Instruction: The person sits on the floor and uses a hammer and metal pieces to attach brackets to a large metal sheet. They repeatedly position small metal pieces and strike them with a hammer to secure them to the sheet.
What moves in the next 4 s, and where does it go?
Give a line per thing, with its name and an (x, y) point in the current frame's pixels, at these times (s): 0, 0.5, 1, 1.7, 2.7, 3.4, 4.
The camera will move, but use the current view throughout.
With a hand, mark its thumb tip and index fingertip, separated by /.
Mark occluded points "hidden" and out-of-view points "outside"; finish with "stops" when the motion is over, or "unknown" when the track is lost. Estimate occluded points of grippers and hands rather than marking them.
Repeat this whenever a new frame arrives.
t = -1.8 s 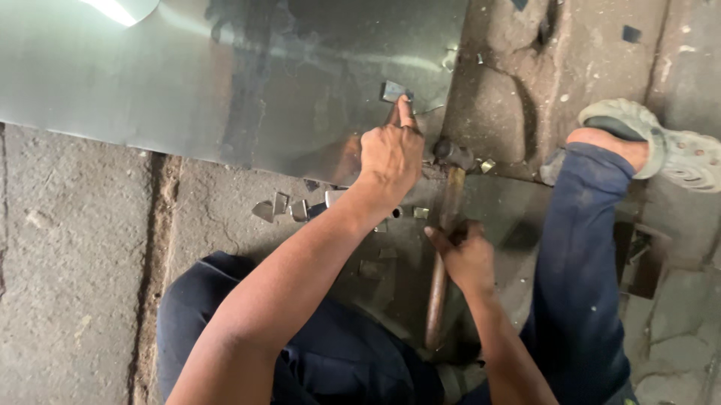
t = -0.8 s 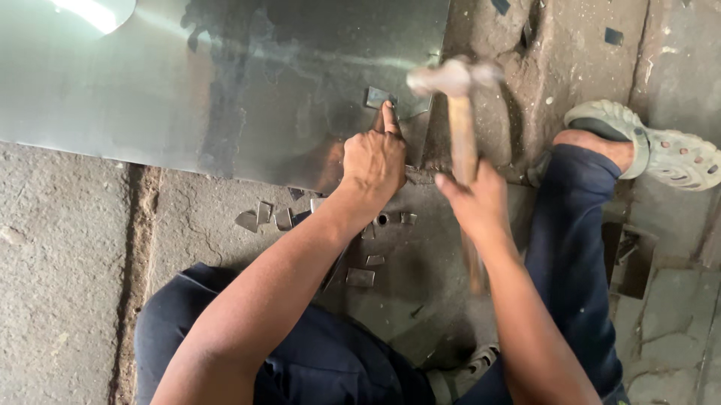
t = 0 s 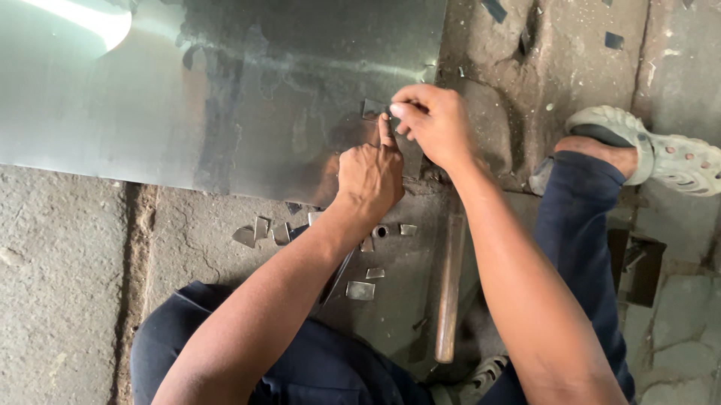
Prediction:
ball-peen hammer with wooden handle: (453, 253) (453, 253) (453, 253) (459, 157) (432, 160) (448, 185) (448, 186)
small hollow metal punch: (393, 110) (364, 106) (370, 104) (370, 104) (370, 104) (370, 105) (367, 110)
left hand: (386, 174)/(379, 128) (389, 172)/(382, 153) (388, 168)/(377, 111) (393, 165)/(388, 123) (393, 168)/(388, 131) (372, 136)/(371, 135) (366, 110)/(370, 99)
right hand: (396, 109)/(396, 102) (369, 106)/(370, 108) (457, 220)/(481, 213) (460, 200)/(458, 190) (437, 184)/(449, 194) (444, 204)/(450, 217) (441, 206)/(446, 220)

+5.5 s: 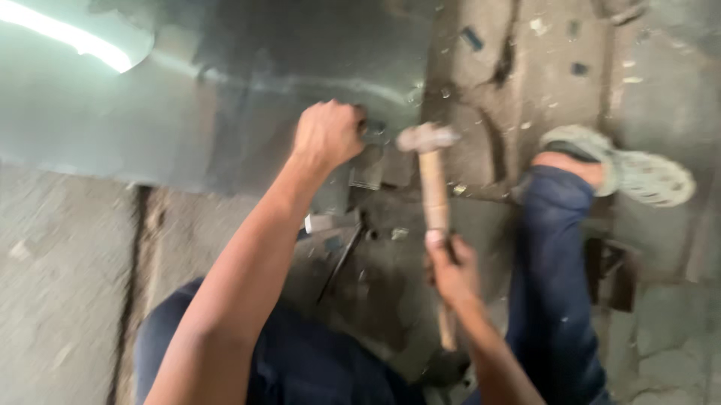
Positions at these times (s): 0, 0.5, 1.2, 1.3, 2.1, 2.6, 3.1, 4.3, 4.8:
ball-peen hammer with wooden handle: (436, 208) (415, 198) (418, 177) (409, 178) (405, 195) (418, 221) outside (479, 266) (477, 270)
large metal sheet: (214, 96) (214, 96) (214, 96) (214, 96) (214, 96) (214, 96) (225, 39) (195, 1) outside
left hand: (358, 122)/(357, 117) (345, 110)/(339, 97) (333, 96)/(330, 83) (335, 96)/(330, 80) (351, 82)/(335, 58) (356, 100)/(353, 73) (393, 213)/(393, 159) (333, 179)/(340, 115) outside
right hand: (430, 215)/(429, 235) (409, 214)/(420, 223) (409, 199)/(413, 214) (404, 202)/(409, 217) (407, 212)/(404, 221) (410, 237)/(409, 250) (711, 234)/(702, 221) (485, 277)/(461, 289) (485, 278)/(455, 293)

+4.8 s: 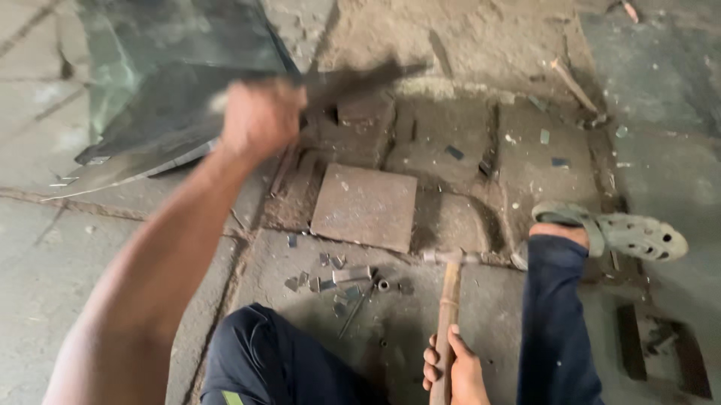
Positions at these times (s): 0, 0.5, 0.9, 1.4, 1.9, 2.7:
ball-peen hammer with wooden handle: (447, 321) (446, 328) (445, 337) (417, 346) (419, 343) (535, 218)
large metal sheet: (208, 118) (272, 94) (303, 83) (265, 147) (291, 166) (281, 160)
right hand: (453, 327)/(433, 342) (451, 337)/(429, 351) (452, 335)/(430, 349) (415, 325)/(409, 340) (416, 326)/(409, 339) (436, 217)/(448, 213)

